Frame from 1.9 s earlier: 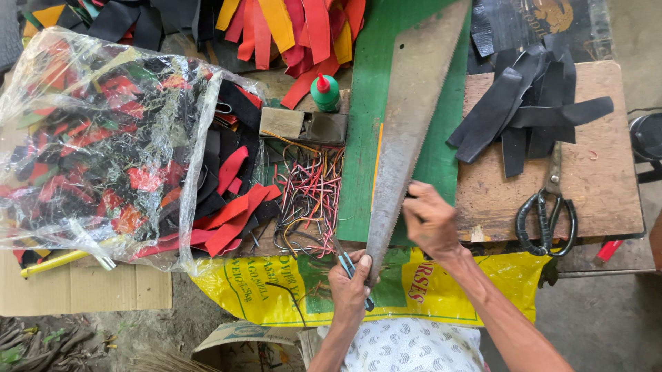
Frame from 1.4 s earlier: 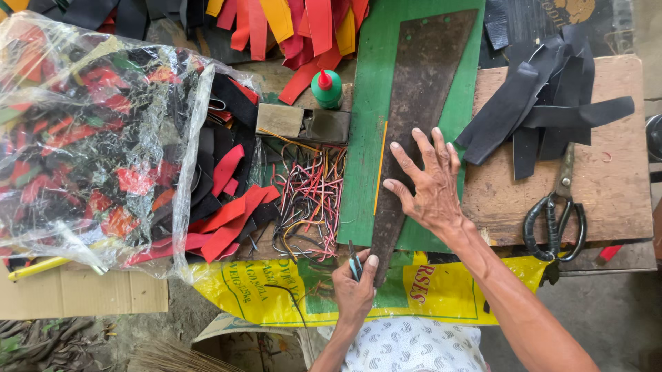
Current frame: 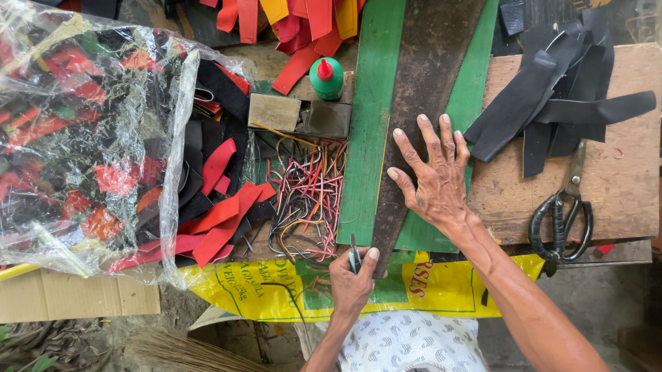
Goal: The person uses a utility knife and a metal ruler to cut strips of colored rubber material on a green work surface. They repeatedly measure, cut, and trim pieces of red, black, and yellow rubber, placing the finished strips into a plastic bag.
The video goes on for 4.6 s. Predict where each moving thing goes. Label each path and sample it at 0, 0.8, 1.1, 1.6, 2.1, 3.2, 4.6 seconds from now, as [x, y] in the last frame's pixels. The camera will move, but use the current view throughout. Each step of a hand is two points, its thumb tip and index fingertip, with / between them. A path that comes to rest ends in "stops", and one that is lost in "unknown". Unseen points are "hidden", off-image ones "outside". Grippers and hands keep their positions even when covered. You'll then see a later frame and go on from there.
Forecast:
light blue utility knife: [355, 259] [328, 222] [356, 179] [334, 168] [315, 147] [344, 151] [380, 164]
left hand: [375, 251]/[379, 254] [333, 228]/[336, 213] [366, 185]/[361, 170] [323, 161]/[335, 175] [319, 158]/[316, 148] [346, 158]/[352, 155] [379, 168]/[380, 164]
right hand: [391, 172]/[396, 135] [384, 195]/[394, 131] [388, 196]/[394, 132] [389, 195]/[393, 133] [389, 194]/[394, 133] [387, 194]/[394, 130] [393, 195]/[391, 131]

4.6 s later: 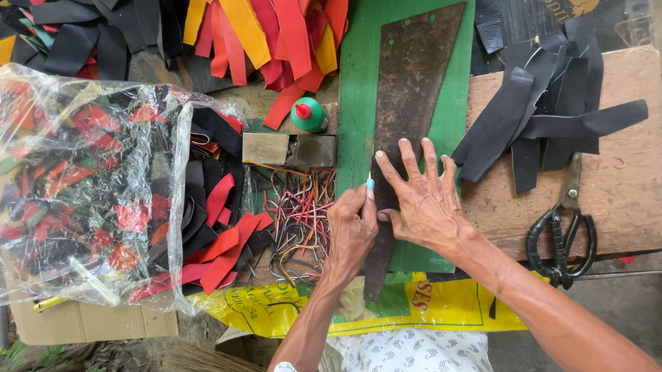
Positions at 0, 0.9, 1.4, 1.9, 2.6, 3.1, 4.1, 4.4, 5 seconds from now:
light blue utility knife: [370, 187] [365, 257] [366, 199] [368, 189] [369, 200] [365, 260] [369, 188] [369, 193] [362, 252]
left hand: [369, 191]/[371, 187] [364, 265]/[366, 255] [364, 205]/[363, 193] [367, 196]/[368, 185] [368, 208]/[370, 200] [363, 274]/[364, 262] [368, 194]/[370, 187] [369, 203]/[370, 199] [360, 268]/[362, 255]

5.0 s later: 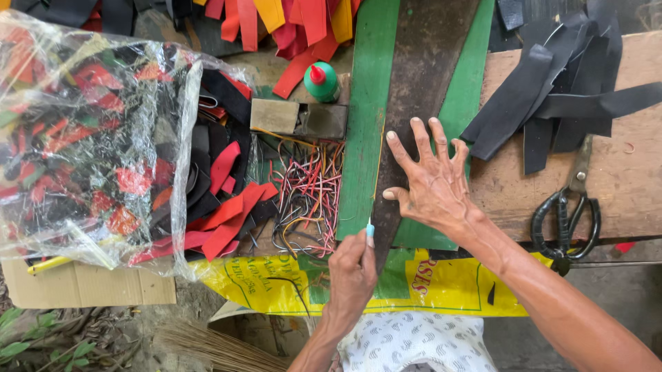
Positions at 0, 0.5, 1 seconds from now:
light blue utility knife: [370, 231] [378, 168] [379, 167]
left hand: [368, 247]/[370, 235] [376, 174]/[377, 163] [379, 173]/[380, 171]

